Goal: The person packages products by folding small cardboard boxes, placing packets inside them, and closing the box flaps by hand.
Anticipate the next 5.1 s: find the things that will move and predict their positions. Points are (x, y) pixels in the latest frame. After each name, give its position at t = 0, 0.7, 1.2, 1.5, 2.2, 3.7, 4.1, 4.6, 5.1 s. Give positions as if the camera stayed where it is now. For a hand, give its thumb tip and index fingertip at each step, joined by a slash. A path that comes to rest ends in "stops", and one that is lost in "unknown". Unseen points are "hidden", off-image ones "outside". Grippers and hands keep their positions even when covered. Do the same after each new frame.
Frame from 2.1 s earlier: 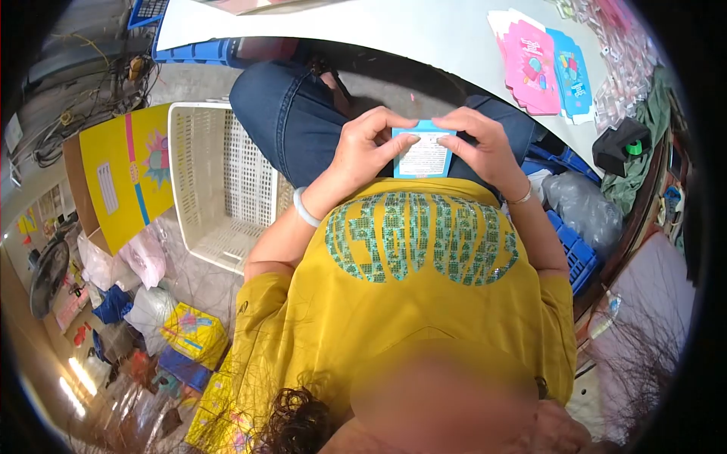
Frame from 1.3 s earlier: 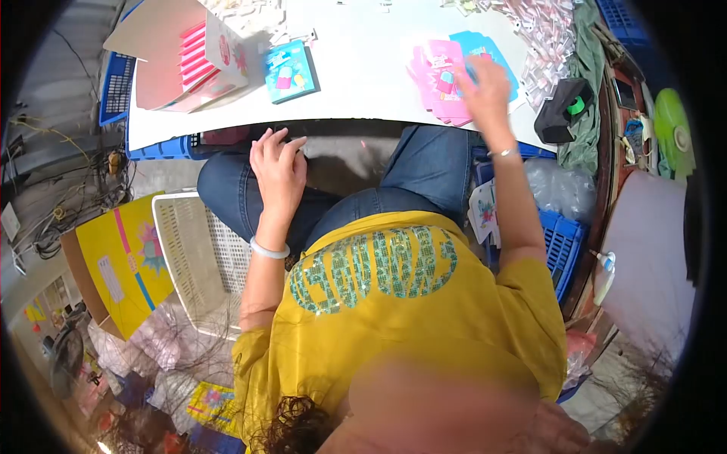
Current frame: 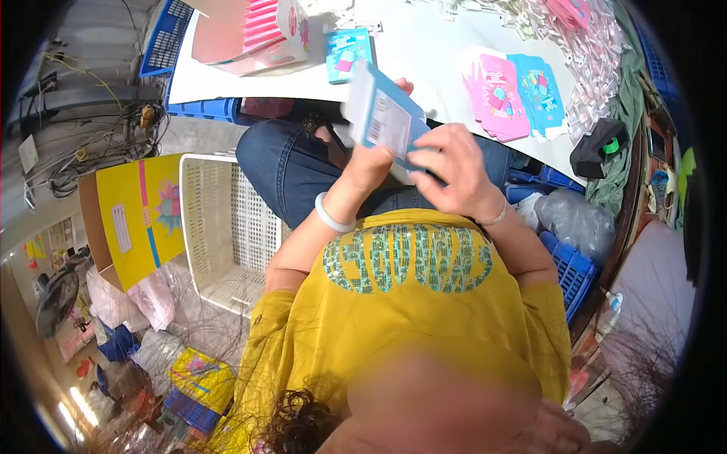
small blue cardboard box: (385, 116) (364, 119) (397, 120) (407, 147) (395, 132) (407, 162) (404, 169) (395, 166) (392, 157)
left hand: (389, 150)/(395, 80) (368, 137)/(345, 75) (398, 152)/(369, 88) (412, 146)/(406, 121) (391, 136)/(361, 90) (413, 167)/(399, 120) (406, 164)/(396, 140) (397, 149)/(395, 144) (397, 135)/(395, 131)
right hand: (417, 174)/(421, 157) (434, 118)/(432, 110) (431, 104)/(428, 93) (422, 112)/(420, 97) (421, 137)/(430, 101) (417, 124)/(422, 138) (413, 138)/(416, 138) (414, 147)/(416, 147) (419, 134)/(418, 137)

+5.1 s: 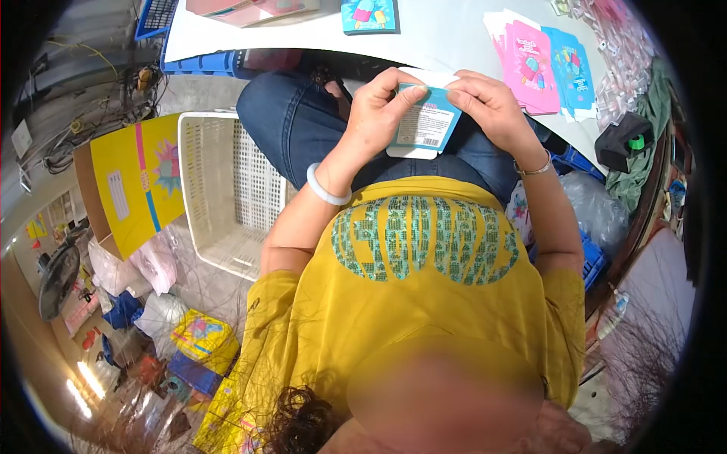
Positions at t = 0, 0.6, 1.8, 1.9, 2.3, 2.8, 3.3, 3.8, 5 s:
small blue cardboard box: (424, 117) (420, 133) (429, 140) (430, 139) (432, 139) (435, 140) (435, 143) (433, 143) (421, 102)
left hand: (424, 93)/(422, 89) (427, 100)/(436, 84) (408, 135)/(407, 111) (409, 133)/(410, 109) (409, 127)/(411, 112) (417, 111)/(417, 106) (422, 134)/(419, 112) (417, 119)/(411, 123) (344, 94)/(392, 78)
right hand: (450, 94)/(448, 97) (464, 108)/(440, 99) (475, 115)/(460, 111) (473, 114)/(461, 115) (459, 112)/(456, 113) (457, 95)/(453, 111) (452, 105)/(451, 109) (452, 118)/(452, 118) (458, 131)/(456, 120)

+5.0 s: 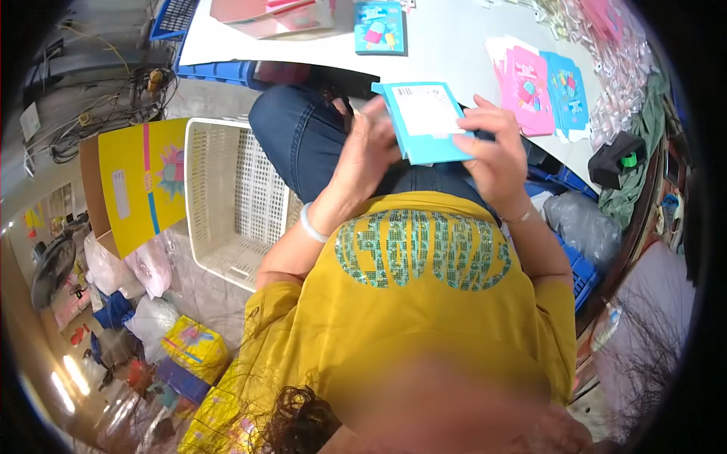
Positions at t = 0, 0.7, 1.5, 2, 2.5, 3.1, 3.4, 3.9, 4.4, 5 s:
small blue cardboard box: (426, 121) (418, 120) (404, 56) (388, 36) (397, 30) (410, 43) (422, 42) (424, 42) (422, 48) (410, 62)
left hand: (357, 110)/(399, 98) (373, 110)/(442, 115) (336, 34)/(427, 44) (346, 21)/(413, 29) (349, 11)/(412, 23) (364, 12)/(429, 37) (378, 6)/(441, 38) (384, 6)/(445, 38) (386, 14)/(439, 43) (378, 24)/(430, 50)
right hand: (458, 149)/(456, 138) (433, 65)/(435, 82) (456, 25)/(442, 29) outside outside (605, 54)/(619, 61) (595, 75)/(601, 71) (609, 73)/(609, 91) (616, 79)/(612, 89) (616, 91)/(614, 94)

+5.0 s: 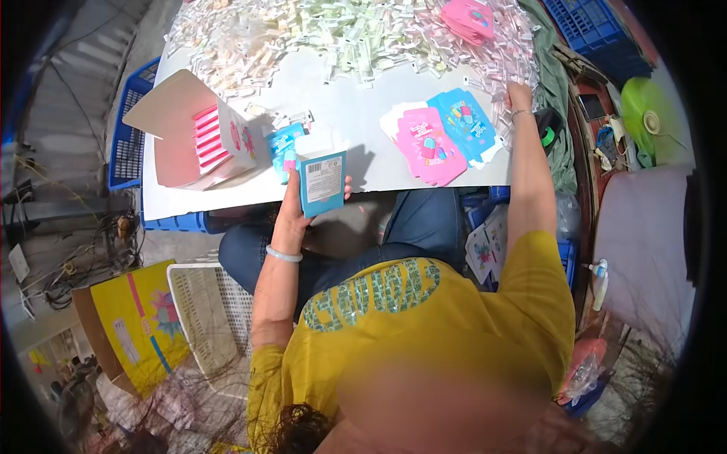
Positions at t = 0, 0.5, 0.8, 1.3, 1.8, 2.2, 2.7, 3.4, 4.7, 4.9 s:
small blue cardboard box: (321, 182) (343, 204) (359, 206) (376, 220) (374, 225) (372, 225) (368, 231) (354, 234) (354, 265) (355, 266)
handful of small packets: hidden hidden (507, 100) (377, 152) (381, 164) (377, 174) (371, 198) (361, 201) hidden hidden
left hand: (285, 163)/(334, 161) (297, 189)/(359, 182) (315, 187)/(372, 184) (338, 200)/(391, 198) (336, 219)/(393, 203) (334, 223)/(393, 200) (329, 232)/(389, 203) (312, 237)/(376, 204) (343, 267)/(337, 243) (346, 268)/(343, 249)
right hand: (508, 85)/(508, 88) (499, 88)/(503, 98) (502, 82)/(498, 79) (369, 155)/(354, 145) (370, 169)/(360, 156) (370, 200)/(354, 182) (378, 170)/(368, 169) (361, 199)/(360, 193) (364, 244)/(354, 238) (366, 251)/(358, 242)

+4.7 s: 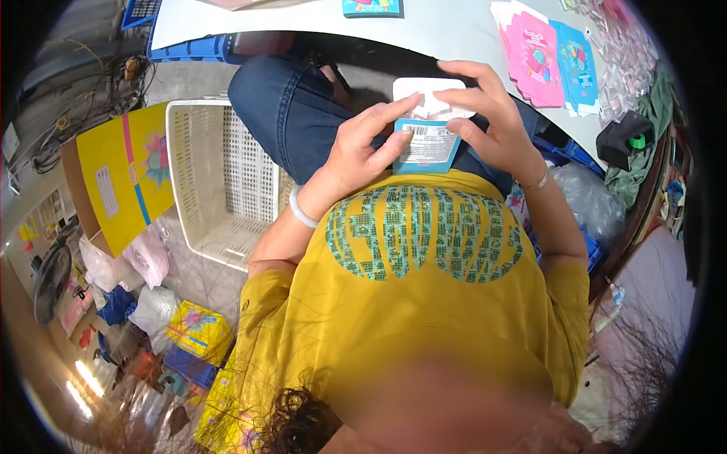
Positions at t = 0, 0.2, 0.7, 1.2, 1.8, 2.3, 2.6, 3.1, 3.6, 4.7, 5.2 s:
small blue cardboard box: (427, 137) (426, 140) (428, 148) (428, 147) (431, 148) (424, 146) (425, 149) (429, 150) (428, 150) (430, 152) (440, 143)
left hand: (407, 134)/(414, 100) (410, 138)/(419, 111) (411, 144)/(414, 133) (410, 145)/(409, 135) (412, 146)/(402, 122) (409, 142)/(399, 126) (408, 143)/(399, 130) (410, 136)/(417, 117) (418, 136)/(422, 122) (422, 148)/(420, 130) (422, 158)/(407, 98)
right hand: (453, 116)/(445, 101) (446, 127)/(443, 110) (455, 141)/(450, 130) (463, 133)/(466, 114) (473, 121)/(457, 118) (454, 136)/(458, 117) (449, 137)/(450, 127) (451, 138)/(445, 123) (450, 135)/(447, 122) (453, 148)/(446, 130) (464, 143)/(457, 114)

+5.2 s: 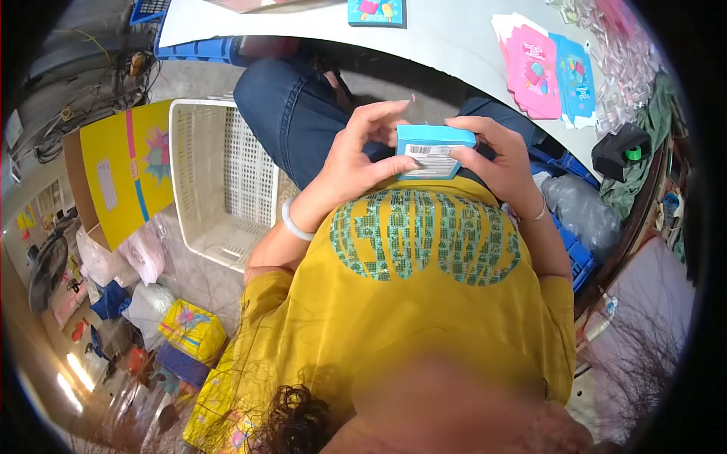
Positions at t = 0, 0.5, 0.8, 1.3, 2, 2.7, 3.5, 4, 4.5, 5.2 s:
small blue cardboard box: (433, 152) (417, 90) (409, 75) outside stops
small blue cardboard box: (574, 77) (574, 77) (574, 77) (574, 77) (584, 81) (494, 89) (488, 109) (499, 109) (468, 73) (453, 100)
left hand: (415, 165)/(402, 108) (402, 103)/(409, 89) (394, 85)/(392, 65) (364, 12)/outside (433, 79)/(434, 55) (461, 45)/(499, 67) (477, 116)/(510, 87) (480, 97)/(483, 68) (461, 65)/(462, 62) (448, 109)/(436, 50)
right hand: (456, 153)/(450, 125) (446, 139)/(440, 128) (433, 100)/(443, 68) (399, 2)/outside (599, 84)/(620, 84) (514, 140)/(517, 131) (529, 119)/(533, 103) (526, 96)/(522, 85) (519, 76)/(523, 65) (483, 108)/(492, 76)

